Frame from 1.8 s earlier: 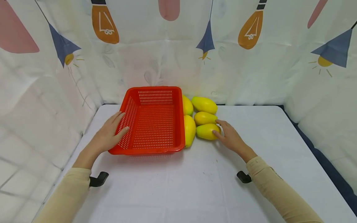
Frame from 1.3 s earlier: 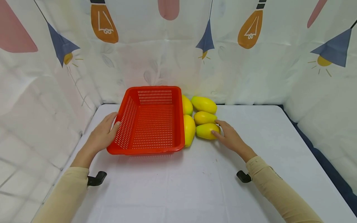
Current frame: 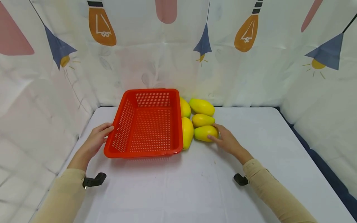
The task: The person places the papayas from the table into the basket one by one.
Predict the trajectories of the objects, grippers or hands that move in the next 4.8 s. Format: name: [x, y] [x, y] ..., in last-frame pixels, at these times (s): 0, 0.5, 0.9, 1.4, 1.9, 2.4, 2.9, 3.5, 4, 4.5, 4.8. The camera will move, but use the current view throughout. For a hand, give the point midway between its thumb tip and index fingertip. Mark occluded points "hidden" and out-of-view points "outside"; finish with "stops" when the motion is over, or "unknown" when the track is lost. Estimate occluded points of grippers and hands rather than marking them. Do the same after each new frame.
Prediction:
yellow papaya: [206, 134] [206, 133] [206, 133] [207, 133] [209, 132] [207, 127] [205, 124] [203, 122] [201, 122] [198, 121] [196, 122]
right hand: [205, 131] [205, 132] [204, 133] [205, 133] [207, 131] [206, 126] [205, 123] [202, 122] [200, 121] [197, 121] [195, 121]

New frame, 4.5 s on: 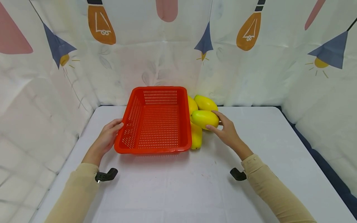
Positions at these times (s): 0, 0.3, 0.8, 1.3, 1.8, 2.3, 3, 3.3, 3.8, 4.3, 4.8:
yellow papaya: [205, 120] [202, 121] [200, 121] [197, 121] [192, 121] [189, 122] [185, 121] [183, 122] [180, 124] [177, 125] [175, 127]
right hand: [204, 119] [202, 120] [200, 119] [197, 119] [193, 119] [189, 119] [184, 119] [182, 120] [179, 121] [176, 122] [172, 124]

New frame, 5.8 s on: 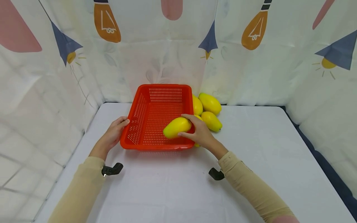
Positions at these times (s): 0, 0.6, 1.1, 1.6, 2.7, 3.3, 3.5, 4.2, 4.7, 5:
yellow papaya: [177, 128] [151, 109] stops
right hand: [174, 125] [177, 125] [183, 122] [190, 120] [205, 116] [208, 117] [209, 118] stops

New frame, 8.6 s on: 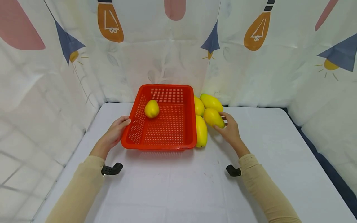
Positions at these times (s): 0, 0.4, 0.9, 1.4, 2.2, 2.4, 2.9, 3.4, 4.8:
yellow papaya: [214, 118] [213, 117] [213, 116] [212, 115] [211, 114] [210, 113] [209, 112] [207, 111] [201, 110]
right hand: [212, 119] [212, 117] [212, 116] [211, 116] [210, 114] [209, 114] [208, 113] [206, 112] [200, 110]

